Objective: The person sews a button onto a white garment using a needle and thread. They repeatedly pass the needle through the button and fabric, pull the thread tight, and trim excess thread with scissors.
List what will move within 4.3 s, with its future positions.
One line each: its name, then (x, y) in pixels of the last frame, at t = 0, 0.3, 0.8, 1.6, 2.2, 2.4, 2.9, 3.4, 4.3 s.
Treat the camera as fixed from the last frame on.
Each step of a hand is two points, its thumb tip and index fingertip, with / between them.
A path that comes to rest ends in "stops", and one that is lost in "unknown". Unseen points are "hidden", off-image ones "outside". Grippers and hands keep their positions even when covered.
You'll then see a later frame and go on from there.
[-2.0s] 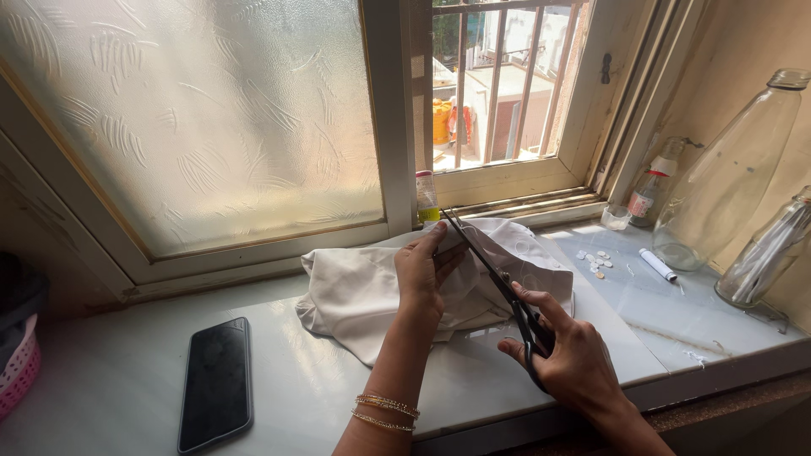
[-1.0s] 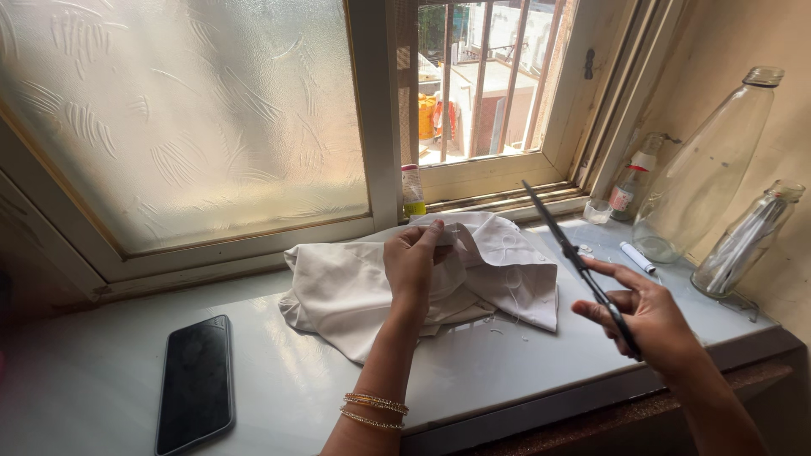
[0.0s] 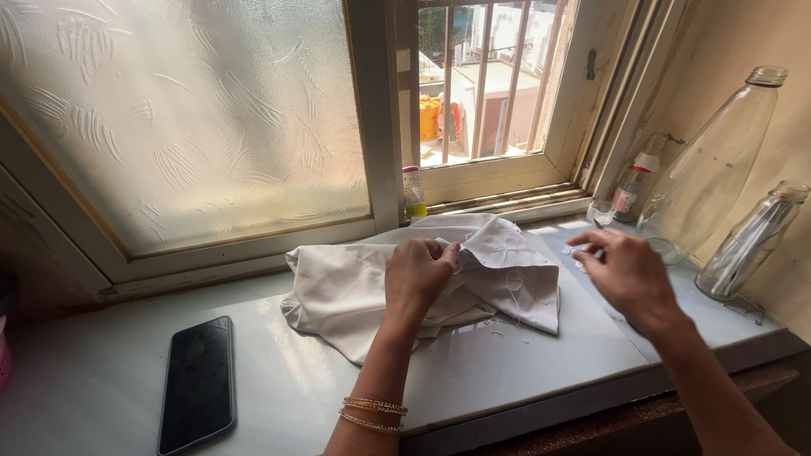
needle with white thread: (512, 279) (470, 263) (506, 268) (510, 266) (483, 265) (493, 267) (502, 275) (501, 269) (490, 269)
left hand: (455, 248)/(450, 262) (449, 243)/(443, 253) (482, 261)/(464, 261) (484, 248)/(483, 246) (495, 274)/(484, 220) (498, 275)/(485, 217) (489, 272)/(490, 269) (497, 271)/(492, 272) (470, 244)/(469, 245)
right hand: (579, 263)/(576, 250) (489, 252)/(480, 230) (528, 252)/(514, 236) (530, 266)/(520, 248) (503, 281)/(486, 260) (502, 279)/(494, 261) (513, 272)/(507, 278) (504, 282)/(510, 277) (504, 293)/(509, 281)

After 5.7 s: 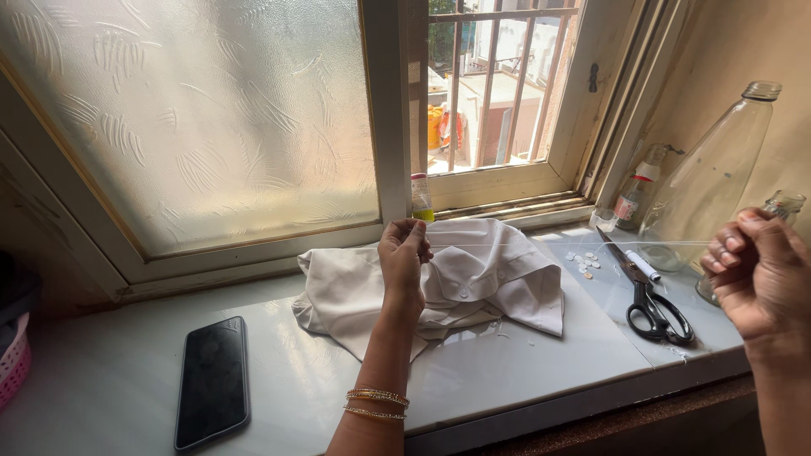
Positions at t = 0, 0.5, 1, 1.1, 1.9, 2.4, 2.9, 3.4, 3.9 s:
white garment: (431, 285) (431, 285) (426, 284) (424, 281) (439, 273) (450, 284) (448, 282) (446, 282) (438, 285)
needle with white thread: (570, 242) (685, 309) (592, 308) (602, 308) (571, 343) (569, 318) (588, 314) stops
left hand: (423, 221)/(425, 225) (430, 216)/(436, 242) (479, 263)/(484, 317) (495, 270)/(512, 312) (389, 229)/(403, 221) (469, 254)/(461, 242) (481, 255)/(475, 249) (488, 254)/(482, 253) (491, 260)/(485, 257)
right hand: (741, 224)/(751, 238) (782, 203)/(777, 199) (496, 277)/(492, 264) (517, 260)/(513, 247) (548, 270)/(544, 258) (572, 260)/(566, 242) (501, 282)/(504, 264) (517, 265)/(518, 253) (506, 271)/(507, 265)

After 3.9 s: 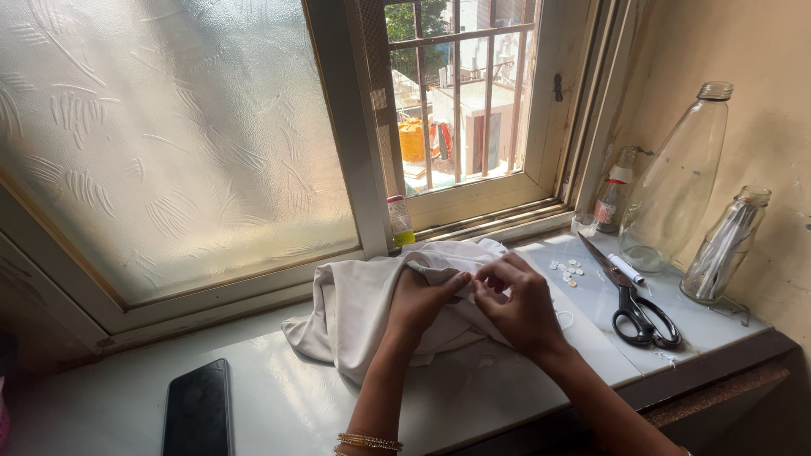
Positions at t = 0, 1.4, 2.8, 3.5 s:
left hand: (465, 275)/(461, 272) (456, 269)/(448, 267) (448, 280)/(430, 258) (446, 269)/(430, 259)
right hand: (481, 285)/(482, 278) (494, 285)/(498, 264) (584, 267)/(586, 266) (551, 261)/(555, 262)

